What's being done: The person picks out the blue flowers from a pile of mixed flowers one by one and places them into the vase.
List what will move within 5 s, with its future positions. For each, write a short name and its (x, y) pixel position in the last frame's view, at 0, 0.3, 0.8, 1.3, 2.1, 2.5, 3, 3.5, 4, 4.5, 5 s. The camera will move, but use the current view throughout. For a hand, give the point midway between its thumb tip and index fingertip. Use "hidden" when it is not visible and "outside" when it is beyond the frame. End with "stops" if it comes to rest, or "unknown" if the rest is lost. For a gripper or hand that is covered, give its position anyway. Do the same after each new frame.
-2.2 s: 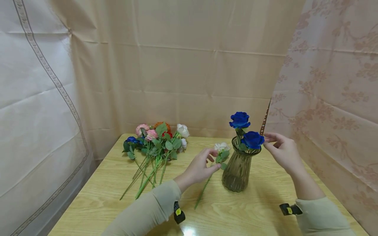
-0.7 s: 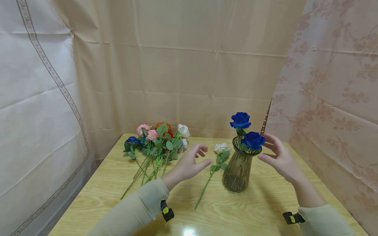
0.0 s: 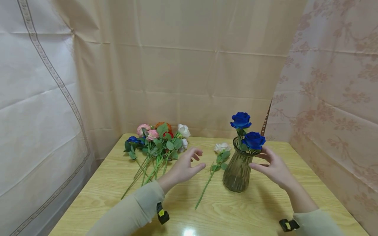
left hand: (205, 159) (202, 161) (197, 164) (192, 160) (179, 148) (170, 144) (160, 144) (152, 153) (151, 163) (147, 168) (145, 165)
right hand: (253, 153) (249, 157) (247, 159) stops

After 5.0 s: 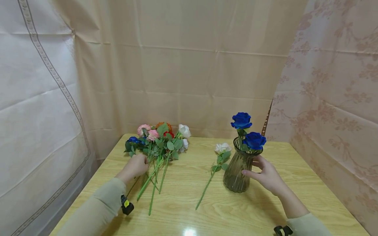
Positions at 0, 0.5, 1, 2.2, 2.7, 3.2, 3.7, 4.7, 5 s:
red rose: (161, 146) (157, 143) (158, 136) (176, 149) (181, 158) (186, 163) stops
left hand: (146, 165) (151, 159) (154, 152) (174, 162) (177, 167) (180, 172) (181, 171) (174, 146) (170, 140)

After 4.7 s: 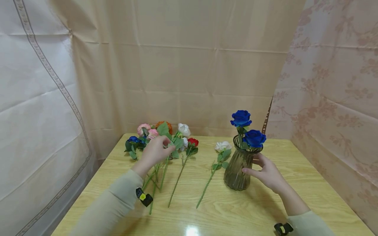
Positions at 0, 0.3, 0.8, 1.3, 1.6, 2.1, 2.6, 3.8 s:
left hand: (174, 145) (170, 140) (161, 138) (152, 141) (151, 145) (149, 152) (146, 159) (144, 166)

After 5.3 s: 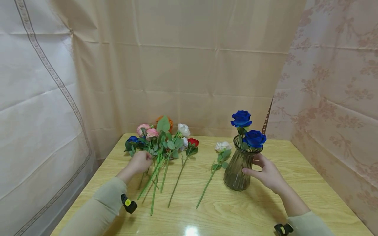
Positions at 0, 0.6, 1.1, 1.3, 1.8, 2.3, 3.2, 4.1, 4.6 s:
orange flower tangled with a white flower: (159, 138) (165, 133) (177, 129) (178, 132) (188, 142) (197, 152) (199, 158) stops
left hand: (152, 160) (157, 157) (166, 157) (170, 159) (178, 167) (182, 175) (188, 167) (173, 140) (162, 137)

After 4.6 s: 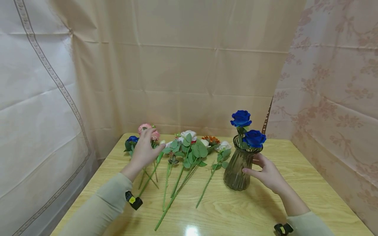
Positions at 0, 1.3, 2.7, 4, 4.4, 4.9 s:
pink flower sprig: (152, 141) (152, 141) (150, 145) (151, 138) (156, 135) (164, 136)
left hand: (162, 137) (148, 151) (146, 167) (147, 159) (155, 156) (163, 157)

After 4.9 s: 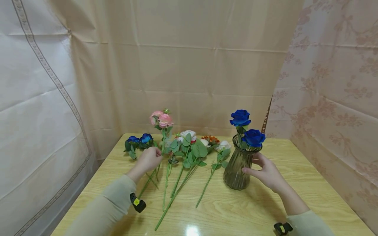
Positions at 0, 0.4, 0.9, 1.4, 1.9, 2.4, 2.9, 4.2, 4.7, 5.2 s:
pink flower sprig: (164, 136) (174, 139) (185, 142) (192, 148) (197, 152) stops
left hand: (162, 157) (170, 161) (181, 164) (183, 169) (187, 174) (189, 174) (187, 165) (164, 153) (157, 160) (155, 166)

